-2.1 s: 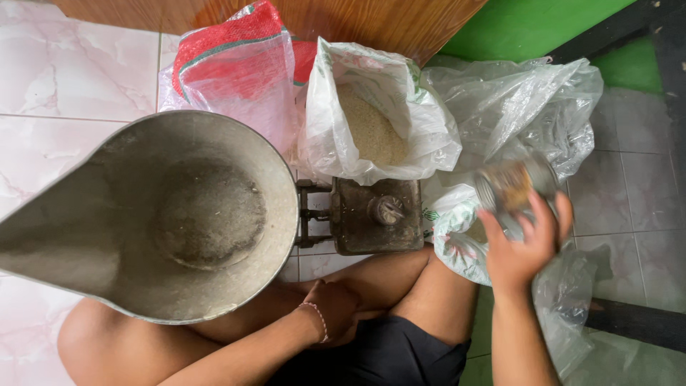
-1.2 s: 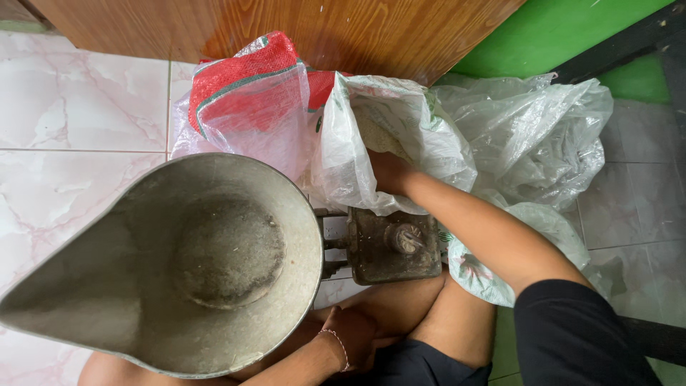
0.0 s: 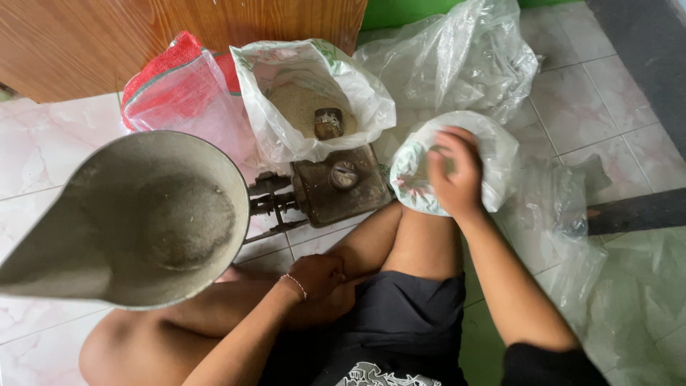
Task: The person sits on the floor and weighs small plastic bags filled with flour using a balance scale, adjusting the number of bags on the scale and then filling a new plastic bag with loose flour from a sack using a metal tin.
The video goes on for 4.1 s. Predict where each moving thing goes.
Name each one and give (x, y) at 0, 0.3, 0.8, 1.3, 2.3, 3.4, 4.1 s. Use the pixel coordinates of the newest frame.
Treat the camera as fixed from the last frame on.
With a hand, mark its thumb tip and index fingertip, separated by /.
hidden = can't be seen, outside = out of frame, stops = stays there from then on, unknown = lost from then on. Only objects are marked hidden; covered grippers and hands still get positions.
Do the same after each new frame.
small clear plastic bag: hidden hidden hidden (634, 302) (303, 277) (336, 289) (316, 281)
left hand: (343, 277)/(338, 276) (345, 284)/(339, 277) (367, 334)/(362, 307) (365, 304)/(361, 296) (294, 288)/(283, 274) (329, 297)/(326, 269) (329, 299)/(313, 302)
right hand: (434, 155)/(440, 138) (511, 294)/(541, 287) unknown

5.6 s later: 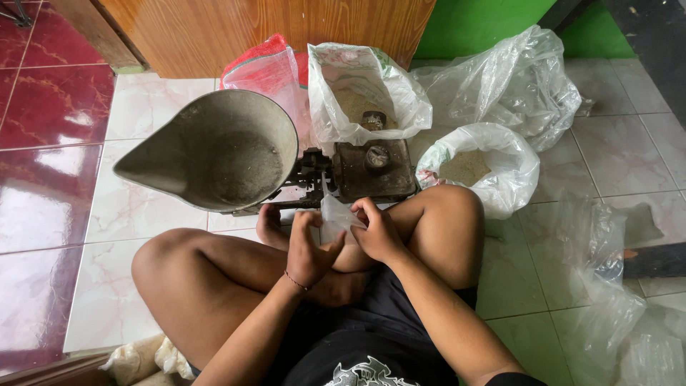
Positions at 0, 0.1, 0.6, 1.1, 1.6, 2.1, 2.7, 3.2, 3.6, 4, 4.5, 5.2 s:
rusty metal tin can: (373, 120) (373, 120) (373, 120) (373, 120) (368, 120) (370, 126) (364, 109) (361, 109) (359, 90) (359, 91) (361, 105) (301, 87)
small clear plastic bag: (338, 218) (339, 215) (343, 214) (273, 131) (245, 138) (251, 132) (252, 132) (251, 131) (252, 131) (251, 130) (256, 133) (264, 124)
left hand: (341, 231)/(319, 221) (353, 241)/(339, 229) (344, 245)/(343, 236) (284, 151)/(269, 151) (242, 150)/(242, 152) (255, 156)/(250, 152) (258, 157)/(250, 150) (256, 156)/(248, 149) (256, 155)/(248, 149) (257, 154)/(249, 148) (254, 156)/(252, 149) (271, 151)/(262, 146)
right hand: (356, 227)/(354, 211) (357, 224)/(356, 209) (363, 215)/(363, 200) (382, 109)/(389, 87) (370, 134)/(366, 109) (370, 137)/(363, 116) (362, 123)/(361, 94) (358, 102)/(368, 95) (357, 103)/(367, 77) (356, 104)/(367, 78) (368, 93)/(373, 88) (320, 90)/(328, 68)

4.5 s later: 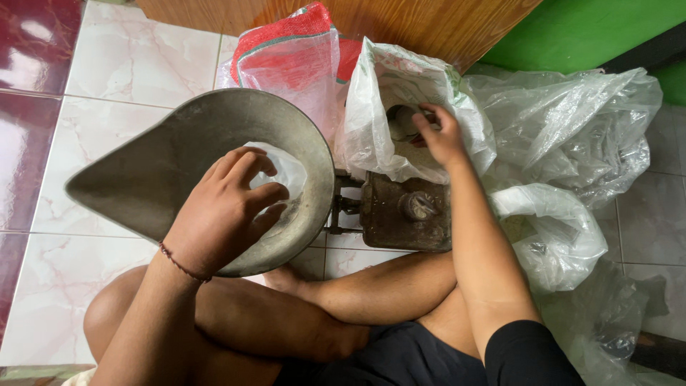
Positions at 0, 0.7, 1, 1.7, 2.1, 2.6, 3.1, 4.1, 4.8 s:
rusty metal tin can: (406, 122) (359, 134) (340, 142) (336, 142) (320, 148) (313, 151) stops
small clear plastic bag: (281, 174) (299, 177) (296, 186) (285, 180) (288, 188) (285, 189) stops
left hand: (274, 206)/(272, 199) (302, 215)/(292, 210) (293, 211)/(283, 210) (299, 200)/(295, 206) (310, 198)/(288, 211) (308, 198)/(277, 217) (306, 195)/(277, 216) (306, 197)/(281, 214) (297, 191)/(286, 211)
right hand: (420, 112)/(425, 103) (393, 154)/(405, 113) (360, 166)/(387, 117) (340, 180)/(378, 129) (317, 195)/(358, 142) (306, 201)/(345, 153) (304, 204)/(344, 159) (305, 203)/(353, 153) (307, 203)/(357, 149)

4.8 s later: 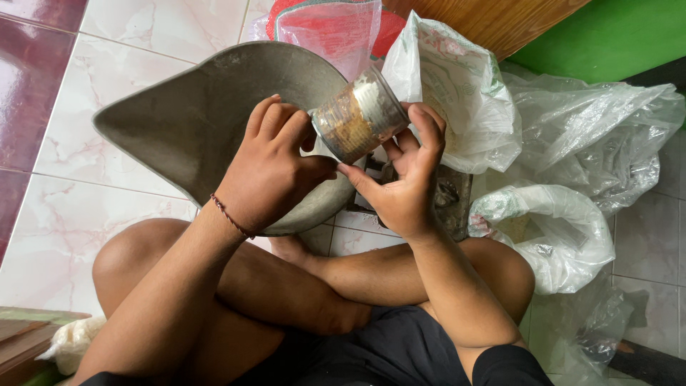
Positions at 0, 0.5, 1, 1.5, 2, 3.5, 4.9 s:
rusty metal tin can: (360, 116) (405, 98) (446, 118) (436, 114) (435, 112) (362, 113) (366, 119)
small clear plastic bag: (320, 149) (328, 139) (324, 141) (328, 139) (329, 145) (332, 161) (333, 158)
left hand: (335, 154)/(323, 172) (333, 166)/(328, 161) (291, 150)/(324, 131) (308, 151)/(319, 155) (311, 150)/(321, 153) (324, 171)/(317, 171) (318, 171)/(318, 174)
right hand: (342, 168)/(409, 115) (420, 121)/(445, 86) (459, 113)/(470, 107) (421, 133)/(446, 100) (441, 111)/(451, 106) (358, 166)/(401, 107) (390, 148)/(407, 101)

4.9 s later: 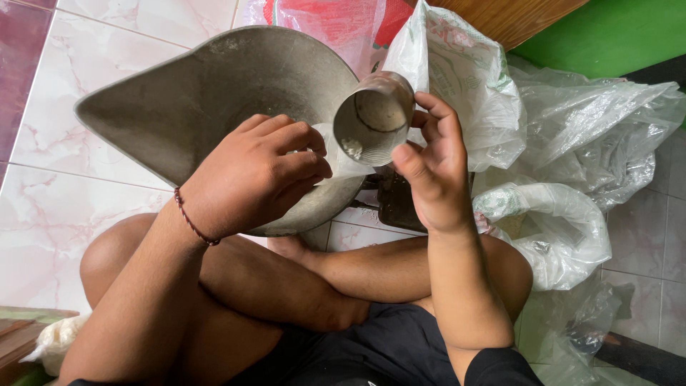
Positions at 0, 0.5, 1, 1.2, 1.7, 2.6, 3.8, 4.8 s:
rusty metal tin can: (374, 117) (472, 90) (443, 106) (437, 118) (450, 104) (387, 119) (330, 129) (463, 102)
small clear plastic bag: (339, 159) (334, 158) (339, 159) (337, 157) (328, 160) (319, 162) (292, 152) (314, 159)
left hand: (323, 172)/(323, 175) (332, 180)/(334, 149) (325, 137)/(300, 131) (332, 145)/(309, 152) (303, 159)/(310, 140) (318, 166)/(305, 127) (297, 168)/(315, 132) (323, 157)/(308, 116)
right hand: (400, 150)/(417, 99) (483, 95)/(505, 89) (426, 122)/(453, 95) (418, 131)/(441, 110) (469, 100)/(478, 98) (415, 163)/(436, 97) (334, 176)/(372, 129) (479, 108)/(493, 100)

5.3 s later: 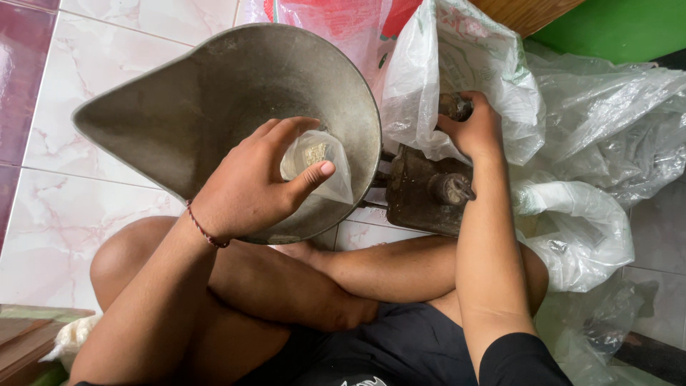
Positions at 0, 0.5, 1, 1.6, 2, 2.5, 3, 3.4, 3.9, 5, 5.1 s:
rusty metal tin can: (454, 107) (450, 114) (447, 116) (467, 96) (515, 94) (402, 131) (364, 143) (353, 149) (442, 108) (449, 107) (449, 111)
small clear plastic bag: (317, 164) (318, 166) (320, 169) (324, 172) (326, 173) (328, 173) (326, 183) (313, 187) (325, 175) (318, 168) (320, 168)
left hand: (330, 167)/(317, 126) (329, 170)/(319, 125) (325, 163)/(329, 128) (321, 156)/(324, 140) (322, 159)/(306, 145) (319, 161)/(314, 146) (299, 163)/(304, 150) (304, 173)/(307, 154) (319, 155)/(315, 137) (293, 112)/(289, 129) (292, 113)/(290, 133)
right hand: (435, 117)/(462, 97) (431, 128)/(450, 106) (430, 129)/(439, 110) (483, 100)/(482, 98) (547, 113)/(545, 99) (410, 187)/(460, 126) (361, 203)/(415, 150) (350, 195)/(399, 164) (445, 159)/(498, 108) (435, 123)/(459, 94) (437, 127)/(460, 98)

